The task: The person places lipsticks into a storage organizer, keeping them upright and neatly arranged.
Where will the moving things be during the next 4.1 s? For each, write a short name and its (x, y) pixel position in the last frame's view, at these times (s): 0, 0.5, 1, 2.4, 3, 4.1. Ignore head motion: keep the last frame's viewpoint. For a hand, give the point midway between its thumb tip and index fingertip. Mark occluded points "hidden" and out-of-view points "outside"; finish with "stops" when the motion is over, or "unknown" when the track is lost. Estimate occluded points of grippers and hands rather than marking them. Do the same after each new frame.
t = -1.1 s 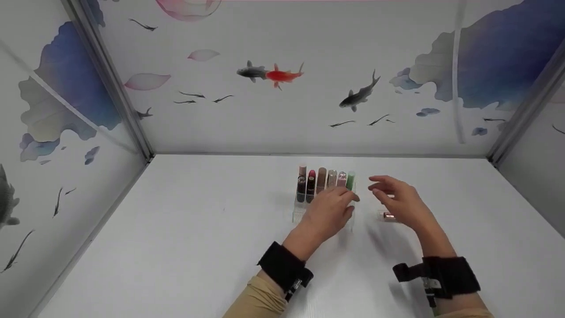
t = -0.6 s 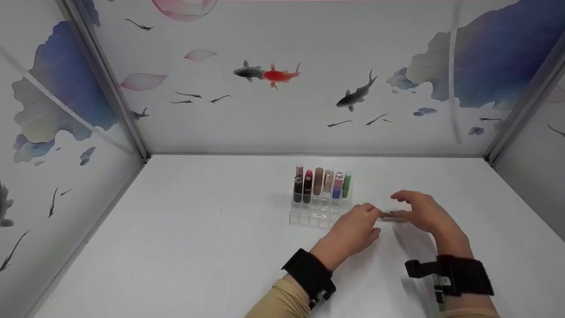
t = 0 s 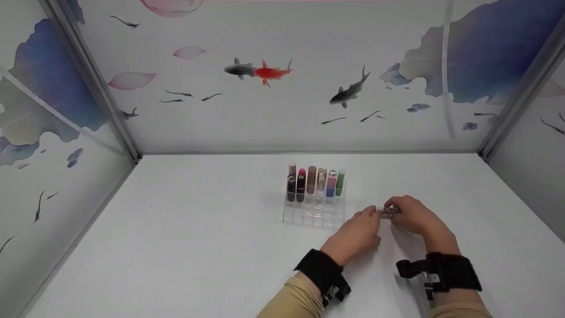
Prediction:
shiny silver lipstick: (386, 212) (382, 221) (378, 201) (321, 172) (313, 178) (310, 182)
left hand: (381, 225) (375, 222) (379, 202) (331, 173) (323, 176) (317, 177)
right hand: (392, 215) (390, 224) (380, 205) (335, 180) (326, 189) (321, 194)

